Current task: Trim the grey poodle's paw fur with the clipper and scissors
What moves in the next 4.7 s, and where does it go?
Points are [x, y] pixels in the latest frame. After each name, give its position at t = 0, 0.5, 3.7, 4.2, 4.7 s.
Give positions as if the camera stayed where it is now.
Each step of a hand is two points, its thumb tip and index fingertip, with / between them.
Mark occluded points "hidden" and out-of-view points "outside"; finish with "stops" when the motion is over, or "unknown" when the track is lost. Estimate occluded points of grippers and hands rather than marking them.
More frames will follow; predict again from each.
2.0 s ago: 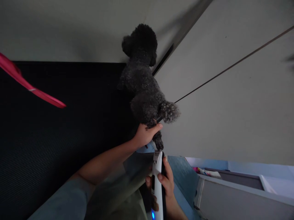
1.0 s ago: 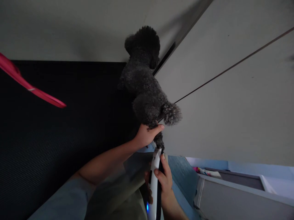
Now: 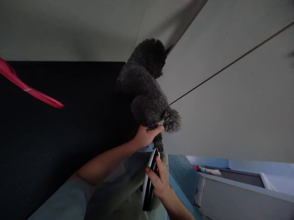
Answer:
white electric pet clipper: [150, 180] [169, 187] [163, 191] [181, 191] [182, 186]
grey poodle: [146, 90] [147, 92] [154, 101] stops
right hand: [152, 171]/[147, 168] [156, 181]/[173, 175] [149, 188]/[167, 181] [181, 198]/[181, 179] [185, 198]/[180, 174]

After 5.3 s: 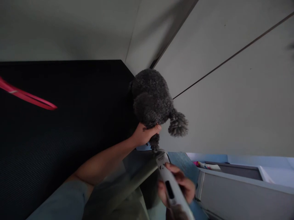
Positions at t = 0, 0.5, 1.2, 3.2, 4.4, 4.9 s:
white electric pet clipper: [173, 191] [158, 188] [157, 190] hidden [178, 195] [160, 194]
left hand: [160, 126]/[157, 131] [160, 125]/[156, 132] [160, 125]/[155, 131] [162, 126]/[159, 128] [164, 147]/[152, 148] [168, 151]/[150, 148]
right hand: [163, 181]/[175, 178] [158, 180]/[152, 181] [157, 181]/[151, 181] unknown

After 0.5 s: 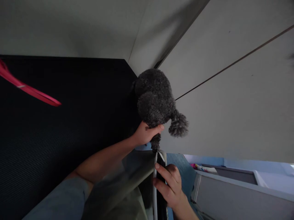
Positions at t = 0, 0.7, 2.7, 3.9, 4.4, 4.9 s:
white electric pet clipper: [159, 188] [158, 190] hidden [179, 195] [161, 194] [170, 193]
left hand: [163, 126]/[159, 132] [163, 126]/[158, 131] [165, 127]/[162, 129] [166, 147]/[154, 148] [170, 151]/[152, 148] [170, 151]/[152, 147]

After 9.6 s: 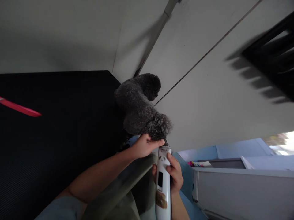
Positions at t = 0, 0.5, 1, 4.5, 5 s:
white electric pet clipper: [163, 183] [161, 185] hidden [163, 186] [185, 197]
left hand: [165, 141]/[157, 147] [165, 140]/[158, 146] [169, 141]/[163, 144] [174, 140]/[163, 147] [175, 140]/[164, 146]

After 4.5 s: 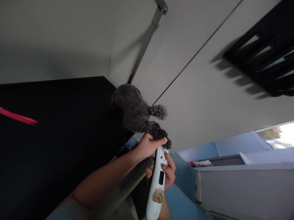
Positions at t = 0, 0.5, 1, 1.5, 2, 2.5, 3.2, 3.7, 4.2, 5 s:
white electric pet clipper: [158, 182] [178, 191] [163, 183] [168, 184] [164, 184] [176, 190] [190, 183] [187, 175] [186, 172] [158, 168]
left hand: [167, 138]/[157, 145] [168, 138]/[158, 144] [169, 137]/[156, 144] [167, 139]/[159, 145] [169, 141]/[163, 147] [169, 142]/[158, 149] [167, 143]/[158, 150] [165, 146]/[157, 152] [159, 150]/[153, 150] [131, 126]/[132, 137]
right hand: [147, 167]/[161, 164] [165, 185]/[183, 173] [162, 167]/[160, 170] [166, 166]/[159, 163] [158, 166]/[163, 166] [162, 176]/[174, 170] [187, 180]/[186, 164] [188, 173]/[181, 159] [183, 168]/[179, 158] [152, 166]/[153, 159]

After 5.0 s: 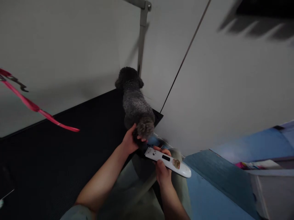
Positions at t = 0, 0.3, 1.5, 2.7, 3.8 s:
white electric pet clipper: [168, 161] [171, 178] [166, 154] [169, 173] [159, 179]
grey poodle: [136, 104] [136, 106] [139, 109] [133, 110] hidden
left hand: [136, 123]/[138, 133] [139, 130]/[135, 137] [137, 128]/[134, 133] [134, 129]/[132, 132] unknown
right hand: [161, 159]/[163, 152] [159, 172]/[164, 164] [162, 161]/[159, 147] [156, 174]/[163, 161] [146, 176]/[152, 165]

